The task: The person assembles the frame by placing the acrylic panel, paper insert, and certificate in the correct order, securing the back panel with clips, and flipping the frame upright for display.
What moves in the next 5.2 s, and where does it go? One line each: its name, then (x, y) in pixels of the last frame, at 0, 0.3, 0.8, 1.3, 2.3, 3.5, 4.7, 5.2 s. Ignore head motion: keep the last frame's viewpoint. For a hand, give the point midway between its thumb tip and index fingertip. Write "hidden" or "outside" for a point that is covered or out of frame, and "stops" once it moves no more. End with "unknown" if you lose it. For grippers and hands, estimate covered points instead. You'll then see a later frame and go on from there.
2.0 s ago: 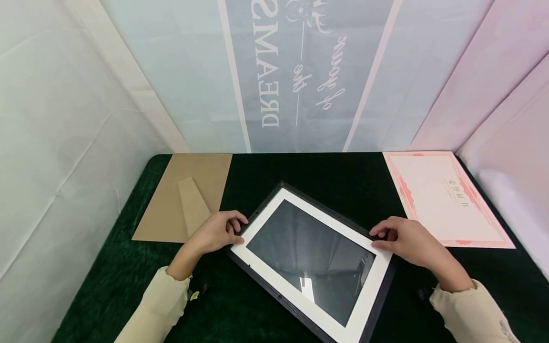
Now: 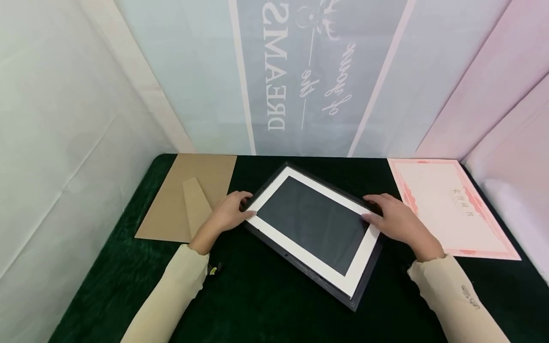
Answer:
left hand: (255, 204) (253, 205) (252, 205) (247, 214) (256, 205) (270, 213) stops
right hand: (368, 209) (332, 264) (331, 275) (368, 216) (370, 232) (359, 223) unknown

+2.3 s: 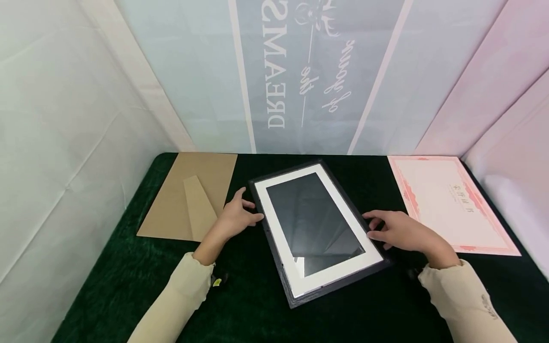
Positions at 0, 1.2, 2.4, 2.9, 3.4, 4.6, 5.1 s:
pink-bordered certificate with white back: (447, 203) (447, 203) (447, 203) (445, 201) (442, 198) (419, 194) (377, 195)
left hand: (256, 202) (270, 210) stops
right hand: (370, 228) (359, 220) unknown

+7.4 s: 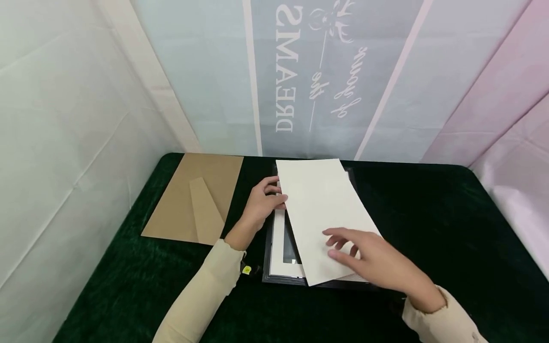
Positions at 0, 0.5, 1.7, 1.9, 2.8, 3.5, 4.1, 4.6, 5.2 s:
left hand: (288, 187) (281, 185) (280, 183) (283, 187) (286, 195) (278, 192) (284, 196) (299, 224) (298, 237)
right hand: (330, 246) (370, 219) (367, 216) (370, 214) (371, 212) (367, 215) (362, 219) stops

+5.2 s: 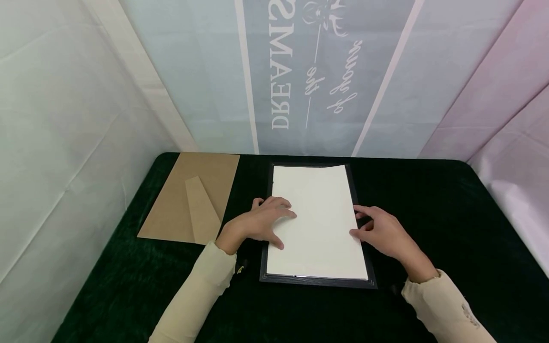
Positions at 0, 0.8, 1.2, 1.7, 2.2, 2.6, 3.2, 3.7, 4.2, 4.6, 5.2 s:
left hand: (295, 234) (294, 235) (276, 211) (273, 216) (271, 216) (272, 215) (275, 189) (273, 186) (274, 187) (273, 196) (203, 184)
right hand: (359, 220) (349, 241) (361, 217) stops

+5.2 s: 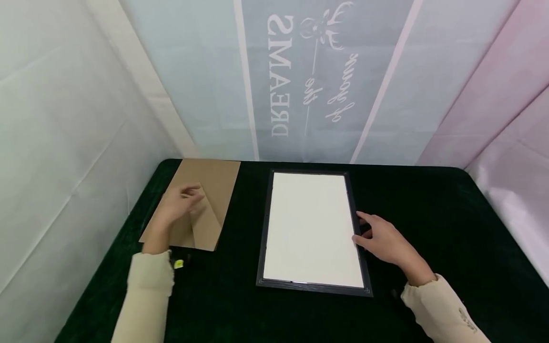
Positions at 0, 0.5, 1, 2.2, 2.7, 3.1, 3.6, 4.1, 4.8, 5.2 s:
brown back panel with stand: (194, 203) (194, 203) (194, 203) (194, 203) (194, 203) (194, 203) (198, 197) (209, 198) (231, 196) (247, 199)
left hand: (204, 191) (167, 212) (165, 216) (164, 217) (162, 213) (159, 209) (162, 206) (172, 204) (196, 201) (209, 206)
right hand: (362, 227) (361, 227) (361, 228) (231, 232) (224, 221) (226, 218) (229, 207) (241, 208) (266, 205) (284, 209)

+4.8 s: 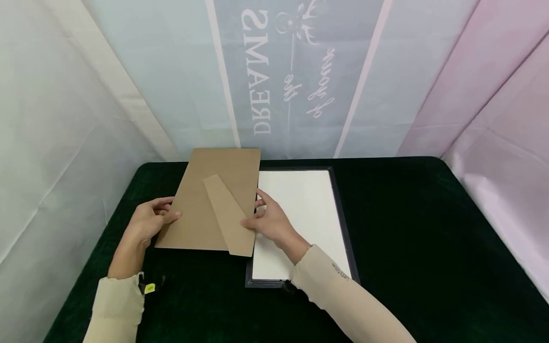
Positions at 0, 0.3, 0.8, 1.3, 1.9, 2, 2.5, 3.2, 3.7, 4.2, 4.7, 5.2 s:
brown back panel with stand: (215, 198) (232, 201) (254, 205) (279, 206) (298, 206) (299, 208) (301, 213) (299, 221) (299, 223) (297, 223) (298, 223) (302, 222)
left hand: (179, 206) (194, 209) (215, 214) (241, 216) (260, 215) (261, 217) (263, 221) (260, 224) (256, 218) (261, 222) (272, 235) (271, 232)
right hand: (252, 205) (270, 208) (293, 212) (318, 203) (337, 201) (338, 203) (343, 202) (342, 209) (339, 212) (339, 214) (339, 214) (344, 206)

